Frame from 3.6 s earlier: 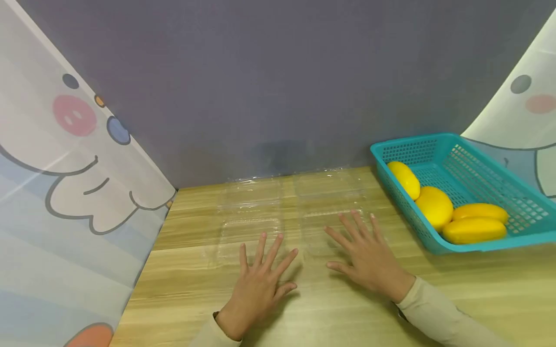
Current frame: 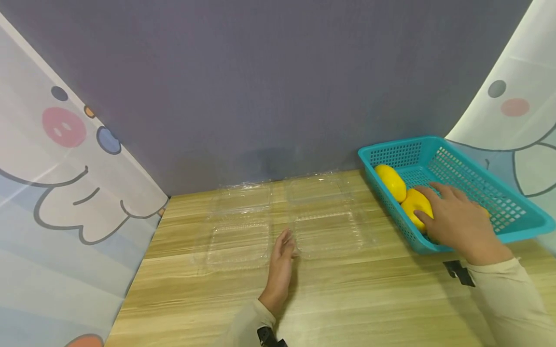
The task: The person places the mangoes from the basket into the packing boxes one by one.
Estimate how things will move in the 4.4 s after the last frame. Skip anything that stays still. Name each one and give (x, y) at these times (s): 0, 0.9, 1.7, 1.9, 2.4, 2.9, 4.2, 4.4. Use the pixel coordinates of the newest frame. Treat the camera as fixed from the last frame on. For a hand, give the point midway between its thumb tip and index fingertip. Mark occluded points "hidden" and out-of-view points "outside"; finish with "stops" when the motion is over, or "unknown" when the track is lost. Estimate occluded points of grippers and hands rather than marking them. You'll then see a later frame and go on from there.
right hand: (420, 203) (410, 215) (418, 204) (417, 202) (418, 207) (406, 189) unknown

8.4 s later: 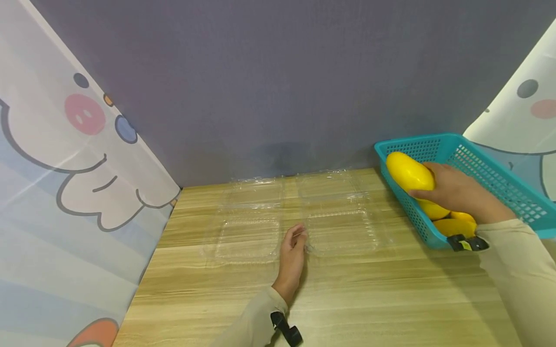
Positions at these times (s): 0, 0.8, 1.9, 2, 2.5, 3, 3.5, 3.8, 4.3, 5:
yellow mango: (411, 174) (410, 180) (413, 182) (414, 182) (414, 183) (411, 185) (404, 188) (400, 190) (392, 196) (382, 202)
right hand: (421, 179) (421, 183) (424, 183) (425, 183) (424, 183) (421, 185) (411, 189) (407, 191) (400, 199) (389, 205)

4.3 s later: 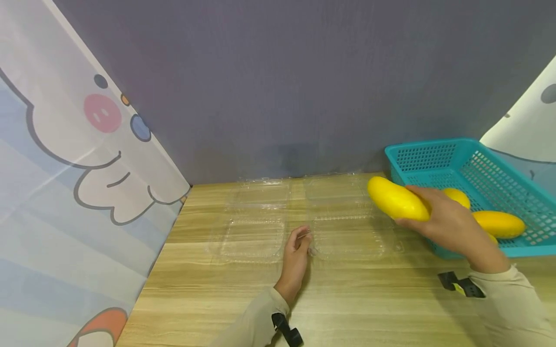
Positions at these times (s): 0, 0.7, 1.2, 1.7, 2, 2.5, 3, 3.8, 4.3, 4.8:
yellow mango: (398, 200) (387, 206) (379, 209) (359, 222) (353, 228) (346, 231) (343, 233) (339, 236) stops
right hand: (406, 204) (395, 210) (385, 214) (367, 227) (362, 233) (354, 236) (350, 237) (349, 236) (347, 234) (345, 235)

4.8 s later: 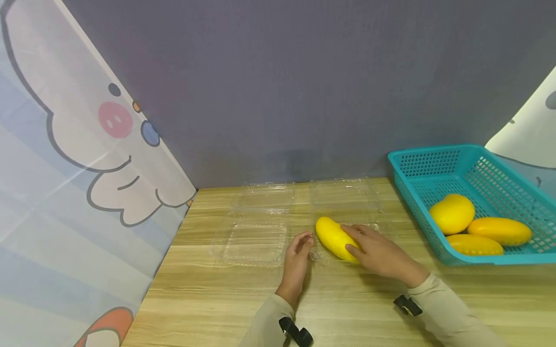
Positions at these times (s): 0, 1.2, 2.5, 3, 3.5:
right hand: (346, 239) (344, 241) (348, 237) (387, 216) (437, 204)

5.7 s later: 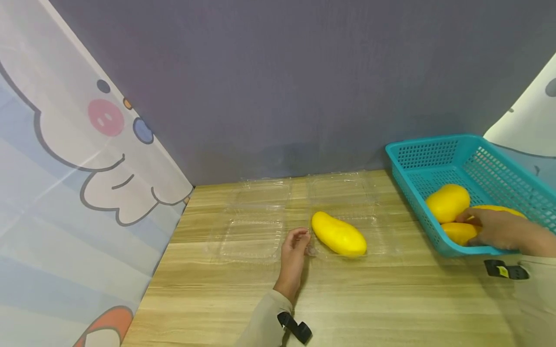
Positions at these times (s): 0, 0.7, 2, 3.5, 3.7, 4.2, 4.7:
orange-yellow mango: hidden (464, 231) (459, 231) (457, 211) (455, 209) (449, 205) (440, 203)

